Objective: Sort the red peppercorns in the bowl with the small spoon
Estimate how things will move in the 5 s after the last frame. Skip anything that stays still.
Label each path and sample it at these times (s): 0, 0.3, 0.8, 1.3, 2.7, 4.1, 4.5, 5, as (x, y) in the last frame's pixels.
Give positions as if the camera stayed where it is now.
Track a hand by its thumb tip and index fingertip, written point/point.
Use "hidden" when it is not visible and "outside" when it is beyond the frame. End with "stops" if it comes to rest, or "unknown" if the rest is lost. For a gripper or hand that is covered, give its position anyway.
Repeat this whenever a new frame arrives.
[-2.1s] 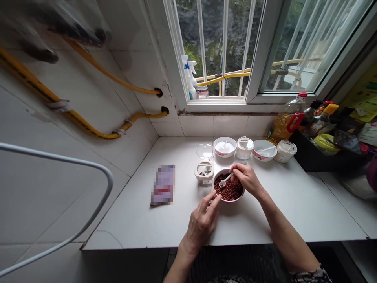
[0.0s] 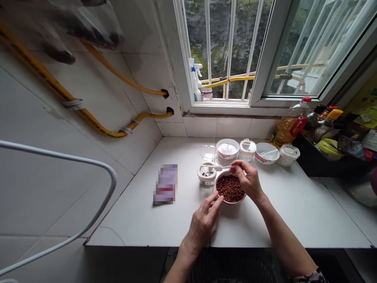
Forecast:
small white plastic spoon: (223, 168) (228, 181) stops
right hand: (235, 165)/(230, 167) (235, 172)/(232, 178) (234, 172)/(231, 176) (233, 172)/(231, 175) (235, 171)/(233, 175) (233, 173)/(231, 180) (233, 173)/(231, 179) (235, 172)/(233, 176)

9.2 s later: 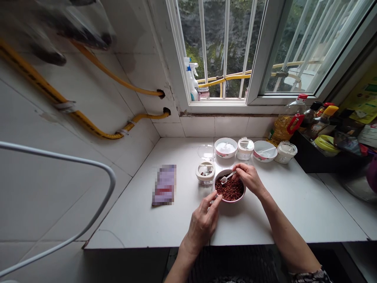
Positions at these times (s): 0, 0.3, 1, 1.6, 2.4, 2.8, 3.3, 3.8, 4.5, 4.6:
small white plastic spoon: (229, 176) (229, 177) (218, 164) (227, 177) (228, 176) (227, 172) (216, 167) (224, 179) (228, 176) (228, 175)
right hand: (235, 169)/(232, 172) (235, 169)/(232, 173) (229, 163)/(223, 164) (233, 170)/(230, 176) (234, 168)/(233, 171) (234, 162)/(232, 165) (227, 166)/(221, 168) (230, 172)/(227, 177) (234, 168)/(232, 171) (234, 165)/(233, 169)

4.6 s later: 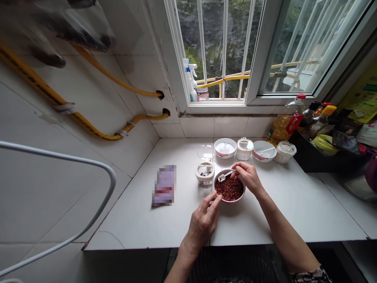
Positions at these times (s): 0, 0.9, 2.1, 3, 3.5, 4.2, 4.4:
small white plastic spoon: (227, 175) (230, 177) (226, 182) (228, 178) (228, 168) (230, 176) (225, 183)
right hand: (234, 165)/(232, 169) (236, 167)/(234, 171) (231, 171)/(229, 175) (234, 169)/(231, 173) (237, 161)/(234, 163) (236, 167)/(234, 171) (231, 173)/(228, 178)

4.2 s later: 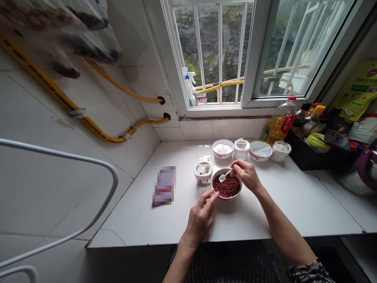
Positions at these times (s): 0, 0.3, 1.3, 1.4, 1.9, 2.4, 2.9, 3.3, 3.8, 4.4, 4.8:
small white plastic spoon: (227, 174) (222, 181) (223, 170) (218, 166) (218, 168) (225, 178) (224, 176) (224, 175) (225, 175) (212, 167) (224, 174)
right hand: (232, 165)/(230, 169) (227, 171)/(225, 176) (230, 161)/(228, 164) (229, 159)/(226, 162) (226, 164)/(221, 166) (230, 170)/(227, 174) (229, 169)/(226, 173) (230, 168)/(227, 171) (230, 166)/(229, 169) (220, 167)/(215, 168) (230, 167)/(226, 172)

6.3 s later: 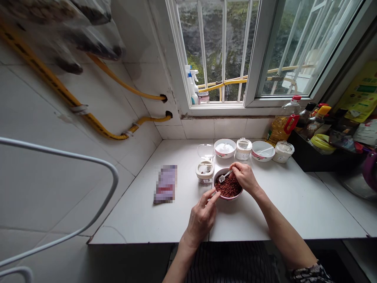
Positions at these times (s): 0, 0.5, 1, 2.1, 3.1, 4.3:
small white plastic spoon: (226, 175) (225, 176) (225, 177) (225, 178) (213, 169) (224, 179)
right hand: (232, 167)/(229, 172) (231, 169)/(228, 173) (230, 169)/(228, 174) (230, 169)/(228, 173) (220, 167)/(215, 170) (230, 170)/(227, 174)

